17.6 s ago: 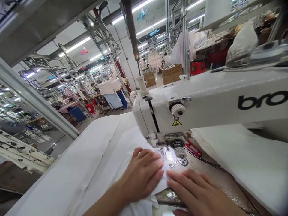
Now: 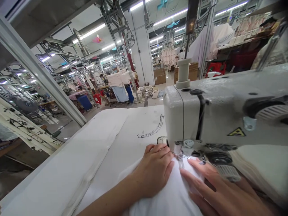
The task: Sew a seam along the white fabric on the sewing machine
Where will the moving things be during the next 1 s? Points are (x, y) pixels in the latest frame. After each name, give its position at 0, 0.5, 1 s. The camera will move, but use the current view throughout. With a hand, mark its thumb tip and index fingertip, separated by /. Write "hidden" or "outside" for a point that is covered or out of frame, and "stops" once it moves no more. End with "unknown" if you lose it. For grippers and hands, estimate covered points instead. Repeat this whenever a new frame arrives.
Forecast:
white fabric piece: (166, 192) (173, 208) (168, 205)
right hand: (200, 196)/(185, 173) (203, 189)/(188, 176) (205, 188)/(193, 180)

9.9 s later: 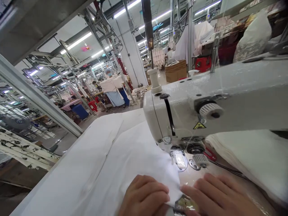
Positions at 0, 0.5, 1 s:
left hand: (169, 203)/(168, 204) (176, 204)/(178, 201) (172, 176)/(176, 175)

